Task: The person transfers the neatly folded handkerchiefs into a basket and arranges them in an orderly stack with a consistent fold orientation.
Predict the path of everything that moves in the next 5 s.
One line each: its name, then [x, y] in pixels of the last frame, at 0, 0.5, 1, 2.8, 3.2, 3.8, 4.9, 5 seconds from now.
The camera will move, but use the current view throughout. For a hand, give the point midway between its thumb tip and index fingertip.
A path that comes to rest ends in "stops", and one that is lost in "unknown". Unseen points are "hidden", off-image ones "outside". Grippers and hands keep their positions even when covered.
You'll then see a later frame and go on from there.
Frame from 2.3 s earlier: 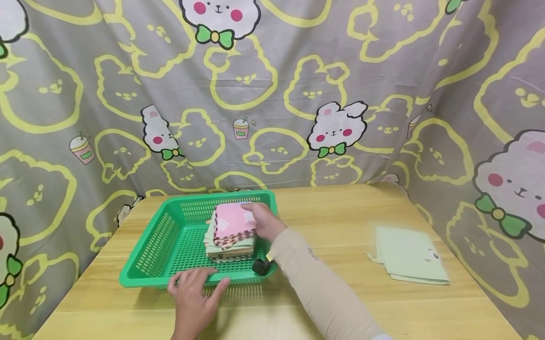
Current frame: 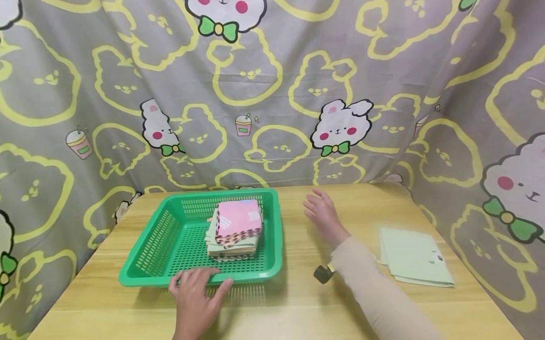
pale green folded handkerchief: [415, 256] [415, 256] [397, 234] [367, 229] [365, 233] [362, 240] [352, 221] [351, 219]
right hand: [312, 194] [367, 205] [372, 206] [384, 220] unknown

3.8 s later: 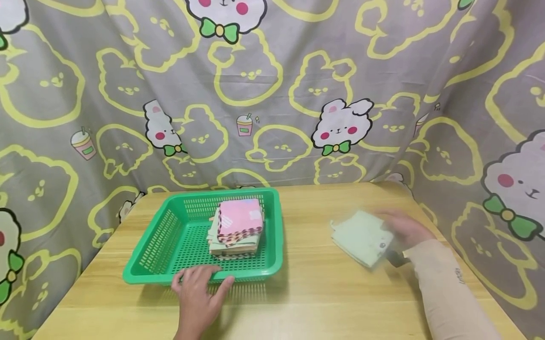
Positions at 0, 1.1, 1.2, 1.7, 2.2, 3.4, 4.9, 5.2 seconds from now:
pale green folded handkerchief: [363, 238] [352, 220] [351, 218] [343, 211] [337, 202] [323, 189] [295, 183] [287, 185]
right hand: [380, 222] [370, 212] [369, 208] [359, 200] [352, 191] [338, 178] [309, 171] [302, 173]

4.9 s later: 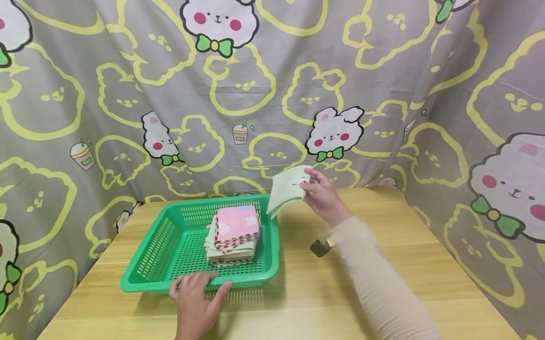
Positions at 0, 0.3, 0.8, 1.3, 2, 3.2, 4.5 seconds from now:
pale green folded handkerchief: [288, 188] [281, 190] [269, 193] [257, 197] [238, 205] [231, 221] [231, 225]
right hand: [302, 177] [295, 178] [282, 182] [270, 187] [251, 193] [245, 210] [238, 223]

